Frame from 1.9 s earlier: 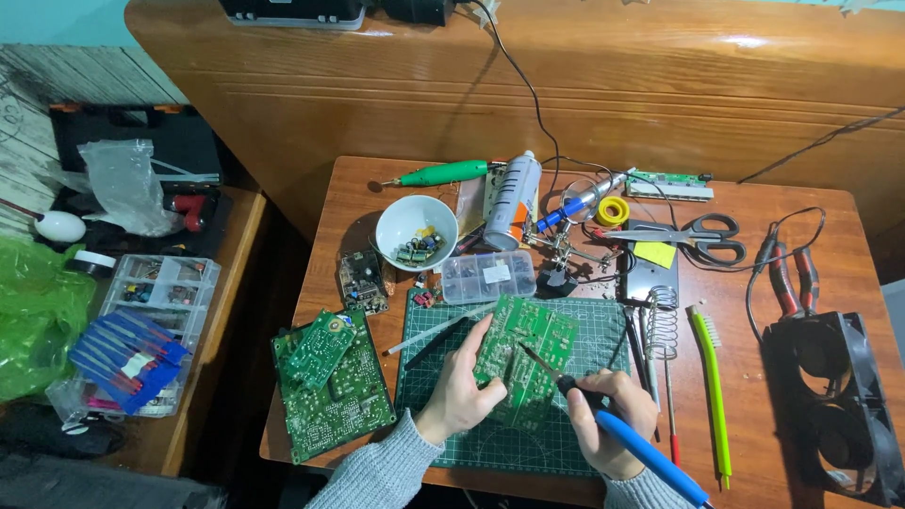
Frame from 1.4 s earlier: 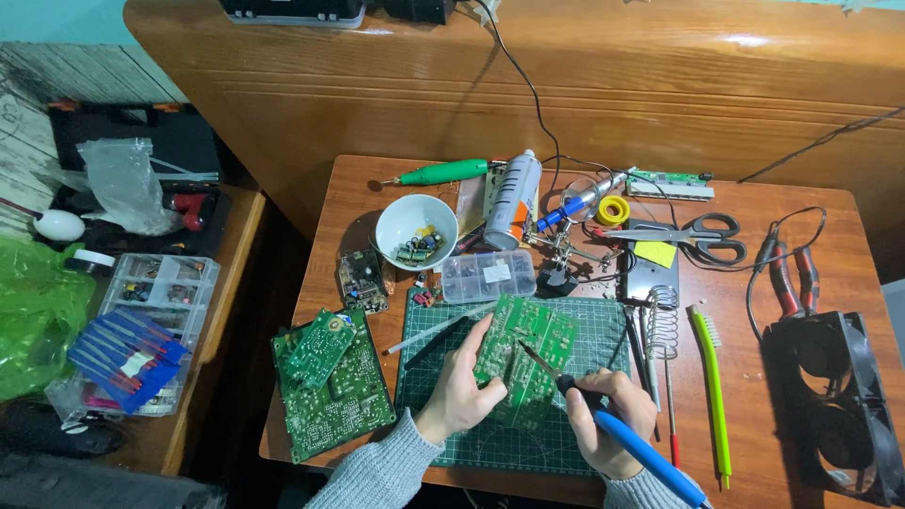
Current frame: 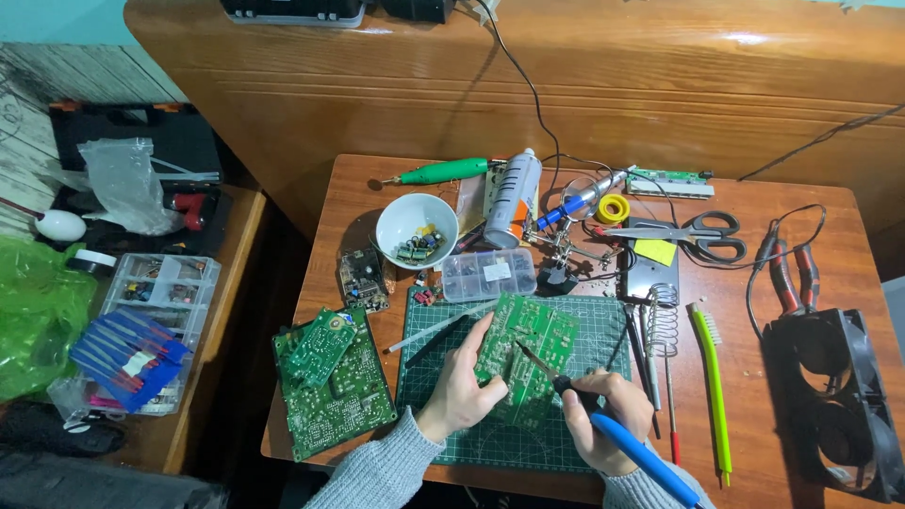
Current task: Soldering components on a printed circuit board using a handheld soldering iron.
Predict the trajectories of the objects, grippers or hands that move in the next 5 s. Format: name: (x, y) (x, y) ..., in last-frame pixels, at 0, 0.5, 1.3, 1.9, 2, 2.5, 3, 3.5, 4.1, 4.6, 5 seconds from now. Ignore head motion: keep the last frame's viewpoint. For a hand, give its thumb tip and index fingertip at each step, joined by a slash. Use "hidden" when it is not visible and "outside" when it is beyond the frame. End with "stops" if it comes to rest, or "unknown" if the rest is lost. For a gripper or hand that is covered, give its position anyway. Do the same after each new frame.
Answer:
light green circuit board: (525, 359) (525, 358) (524, 359) (525, 359) (525, 359) (524, 359) (524, 359) (525, 359) (508, 350) stops
blue-handled soldering iron: (608, 424) (607, 424) (611, 429) (610, 424) (610, 424) (605, 426) (606, 426) (619, 426) (626, 419) (624, 411) (628, 395)
left hand: (499, 379)/(492, 311) (499, 380)/(492, 311) (498, 379)/(493, 311) (498, 380)/(492, 311) (498, 380)/(492, 311) (499, 379)/(492, 311) (499, 379)/(491, 311) (498, 381)/(492, 311) (490, 372)/(470, 309) (494, 354)/(465, 307) (486, 348)/(464, 306)
right hand: (567, 390)/(576, 390) (567, 389)/(576, 390) (571, 389)/(580, 392) (571, 386)/(582, 389) (570, 387)/(581, 391) (564, 388)/(574, 388) (565, 388)/(574, 388) (579, 388)/(585, 390) (597, 381)/(605, 377) (598, 368)/(606, 370) (602, 359)/(614, 358)

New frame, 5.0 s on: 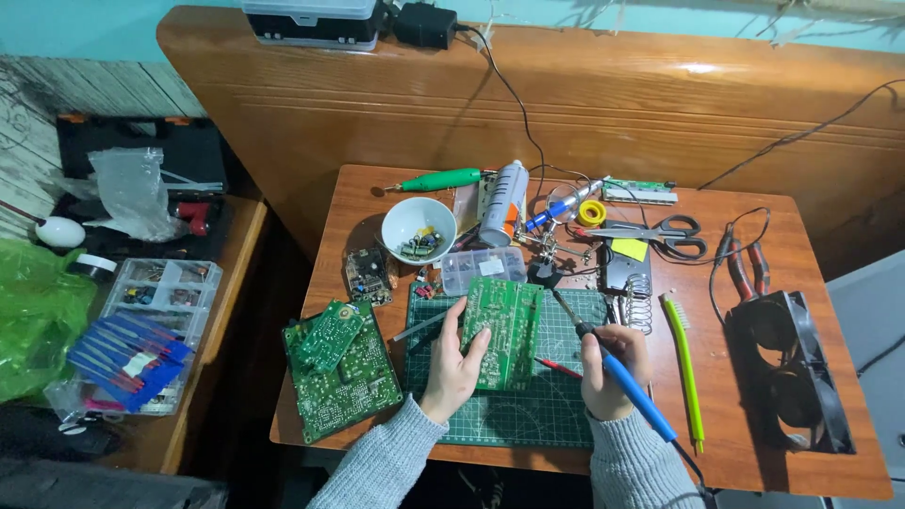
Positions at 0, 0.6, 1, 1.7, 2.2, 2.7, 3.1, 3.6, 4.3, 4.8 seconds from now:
blue-handled soldering iron: (612, 365) (612, 367) (613, 377) (631, 426) (639, 389) (643, 372) (644, 379) (643, 445) (582, 388) (582, 399)
left hand: (485, 330)/(464, 296) (486, 344)/(466, 300) (486, 344)/(465, 297) (485, 342)/(464, 297) (487, 339)/(466, 297) (473, 327)/(468, 296) (474, 329)/(468, 298) (467, 327)/(471, 298) (462, 323)/(468, 297) (471, 322)/(477, 298)
right hand: (589, 335)/(599, 333) (589, 336)/(597, 334) (591, 346)/(599, 356) (613, 408)/(629, 397) (624, 368)/(642, 359) (626, 353)/(646, 341) (629, 359)/(644, 350) (625, 418)/(637, 407) (557, 364)/(560, 367) (558, 376)/(560, 379)

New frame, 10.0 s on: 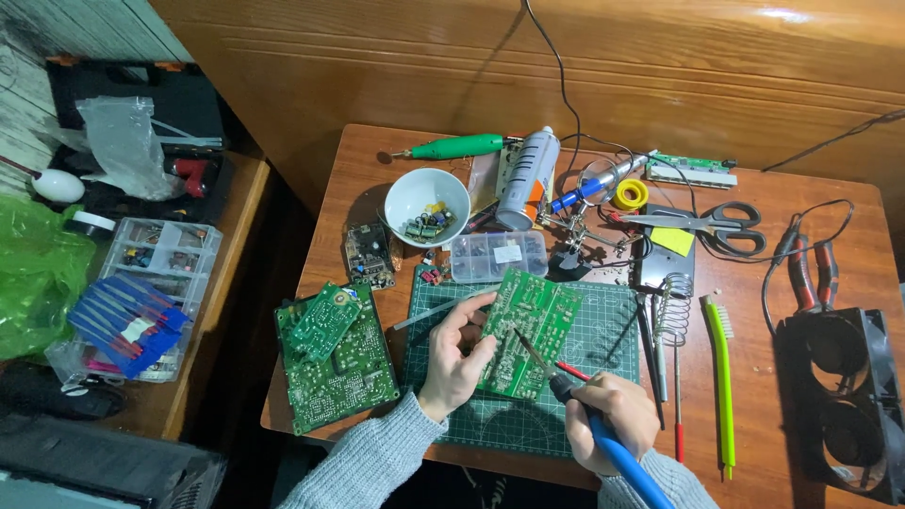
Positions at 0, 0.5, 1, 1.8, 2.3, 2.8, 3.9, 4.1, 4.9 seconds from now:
right hand: (573, 400)/(574, 398) (569, 399)/(569, 399) (576, 399)/(573, 400) (576, 394)/(576, 395) (587, 385)/(590, 389) (578, 381)/(585, 391) (586, 381)/(589, 394) stops

